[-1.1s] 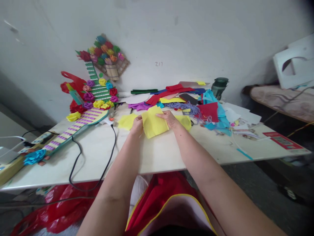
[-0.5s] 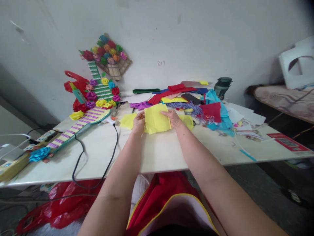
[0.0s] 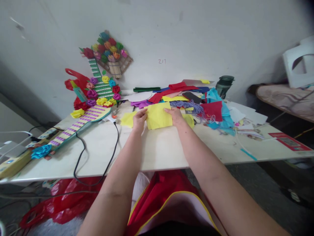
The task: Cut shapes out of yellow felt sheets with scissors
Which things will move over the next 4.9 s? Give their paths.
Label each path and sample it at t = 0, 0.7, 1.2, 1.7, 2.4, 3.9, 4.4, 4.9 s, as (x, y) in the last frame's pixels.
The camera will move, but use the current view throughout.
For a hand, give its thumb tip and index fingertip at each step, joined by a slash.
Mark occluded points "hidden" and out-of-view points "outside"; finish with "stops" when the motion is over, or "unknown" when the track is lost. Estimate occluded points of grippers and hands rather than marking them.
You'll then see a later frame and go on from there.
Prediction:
right hand: (164, 107)/(164, 108) (163, 109)/(165, 109) (162, 110)/(165, 110) (162, 111)/(165, 111) (162, 110)/(164, 110) (159, 110)/(162, 106) (159, 111)/(160, 108) (158, 111)/(157, 111)

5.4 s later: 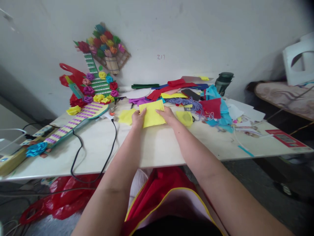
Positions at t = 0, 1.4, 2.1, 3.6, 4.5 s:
left hand: (146, 109)/(144, 112) (146, 107)/(147, 111) (151, 111)/(149, 111) (148, 108)/(147, 108) (150, 115)/(146, 113)
right hand: (154, 110)/(156, 108) (155, 109)/(157, 107) (154, 110)/(156, 108) (154, 114)/(154, 113) (158, 117)/(159, 117)

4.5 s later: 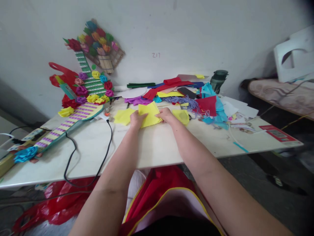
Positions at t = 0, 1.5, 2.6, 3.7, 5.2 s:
left hand: (147, 115)/(142, 113) (146, 118)/(146, 116) (156, 119)/(155, 114) (156, 122)/(153, 114) (154, 121)/(148, 116)
right hand: (155, 116)/(156, 117) (158, 117)/(156, 115) (159, 117)/(157, 114) (151, 115)/(152, 112) (149, 116)/(149, 113)

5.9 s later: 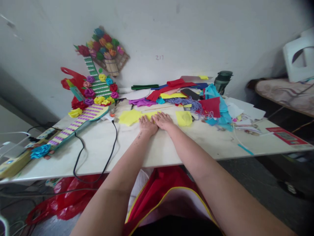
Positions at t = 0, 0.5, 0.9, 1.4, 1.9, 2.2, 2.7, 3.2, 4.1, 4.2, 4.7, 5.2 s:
left hand: (157, 121)/(152, 116) (157, 121)/(152, 116) (156, 121)/(152, 116) (157, 121)/(153, 116) (157, 121)/(154, 117) (157, 124)/(151, 117) (137, 117)/(135, 115) (145, 119)/(143, 124) (147, 120)/(145, 121) (149, 119)/(145, 120) (151, 117)/(145, 118) (151, 118)/(147, 118)
right hand: (154, 117)/(155, 114) (163, 114)/(165, 110) (156, 119)/(155, 115) (157, 118)/(158, 114) (160, 112)/(161, 107) (151, 117)/(150, 113) (152, 120)/(151, 115) (151, 122)/(150, 117) (151, 122)/(151, 116) stops

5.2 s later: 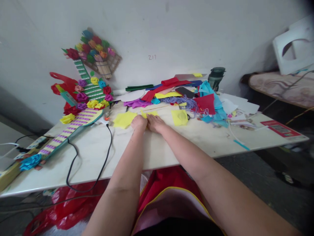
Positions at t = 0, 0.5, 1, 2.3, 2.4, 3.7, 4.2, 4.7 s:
right hand: (146, 122)/(147, 115) (148, 120)/(148, 113) (154, 119)/(159, 111) (153, 112)/(152, 110) (153, 112)/(152, 110) (152, 113)/(153, 112) (151, 112)/(152, 111) (155, 107)/(156, 109)

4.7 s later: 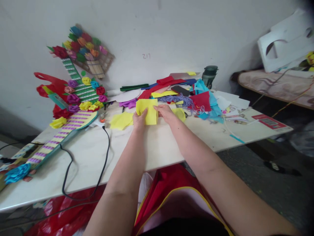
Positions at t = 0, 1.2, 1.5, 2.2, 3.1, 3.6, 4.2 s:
large folded yellow felt sheet: (147, 111) (148, 112) (147, 112) (147, 112) (147, 111) (147, 111) (136, 109)
small yellow felt piece: (180, 114) (180, 114) (180, 114) (179, 113) (187, 98) (190, 92) (190, 92)
black-handled scissors: hidden hidden hidden hidden (179, 110) (178, 111) (175, 104)
left hand: (148, 108)/(145, 108) (149, 110)/(146, 109) (147, 109)/(145, 109) (147, 109)/(145, 109) (147, 109)/(144, 109) (146, 109)/(144, 109) (134, 107)/(133, 108)
right hand: (153, 106)/(153, 108) (169, 98)/(168, 98) unknown

